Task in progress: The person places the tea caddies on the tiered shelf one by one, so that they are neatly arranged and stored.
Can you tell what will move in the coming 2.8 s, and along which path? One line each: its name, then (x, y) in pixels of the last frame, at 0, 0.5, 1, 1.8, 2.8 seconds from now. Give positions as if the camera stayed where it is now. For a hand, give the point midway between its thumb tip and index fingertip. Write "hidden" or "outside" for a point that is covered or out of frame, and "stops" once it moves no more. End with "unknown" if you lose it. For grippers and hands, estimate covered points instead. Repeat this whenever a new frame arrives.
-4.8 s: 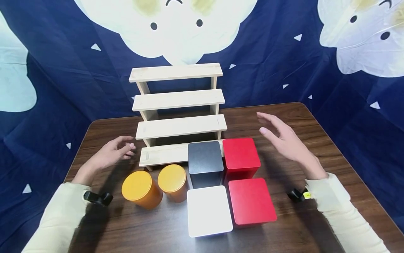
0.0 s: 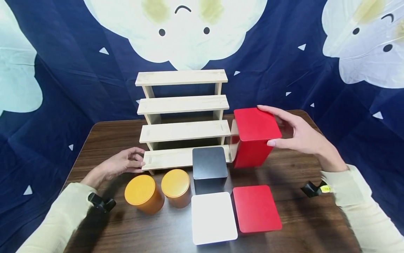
red square tea tin: (254, 137) (251, 127) (242, 113) (220, 93) (186, 65)
right hand: (260, 126) (256, 115) (247, 99) (223, 73) (191, 44)

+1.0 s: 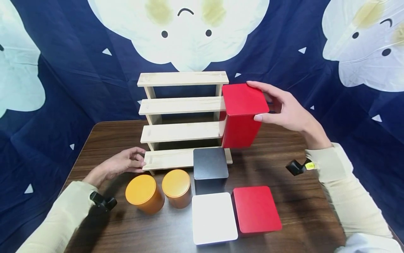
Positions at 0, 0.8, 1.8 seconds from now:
red square tea tin: (243, 115) (221, 95) (189, 66)
right hand: (248, 100) (225, 75) (194, 46)

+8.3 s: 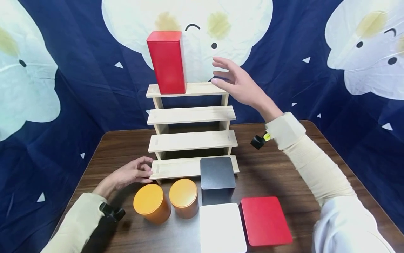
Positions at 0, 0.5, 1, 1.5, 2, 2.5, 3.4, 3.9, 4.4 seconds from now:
right hand: (208, 68) (221, 94) (229, 114) (236, 131) (240, 149) (244, 166) (253, 190) (261, 201) (269, 213)

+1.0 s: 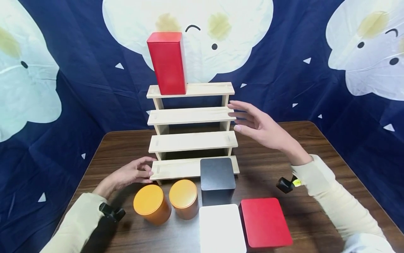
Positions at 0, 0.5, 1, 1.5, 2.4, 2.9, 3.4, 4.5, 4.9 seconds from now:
right hand: (228, 115) (236, 132) (240, 150) (244, 167) (253, 191) (261, 203) (269, 214) (271, 220) (272, 217)

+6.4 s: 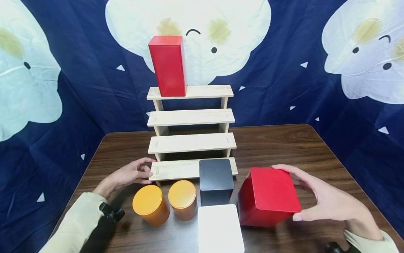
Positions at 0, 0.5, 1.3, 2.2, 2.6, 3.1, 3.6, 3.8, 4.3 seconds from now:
red square tea tin: (269, 197) (268, 184) (268, 164) (261, 142) (253, 134) (245, 119) (233, 99) (230, 93) (223, 82)
right hand: (280, 191) (280, 177) (280, 158) (272, 132) (262, 123) (253, 107) (243, 86) (240, 80) (233, 69)

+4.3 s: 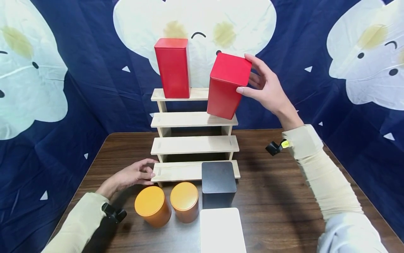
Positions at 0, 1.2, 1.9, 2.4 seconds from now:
red square tea tin: (228, 85) (221, 78) (220, 75) (219, 72)
right hand: (238, 72) (228, 58) (226, 50) (225, 48)

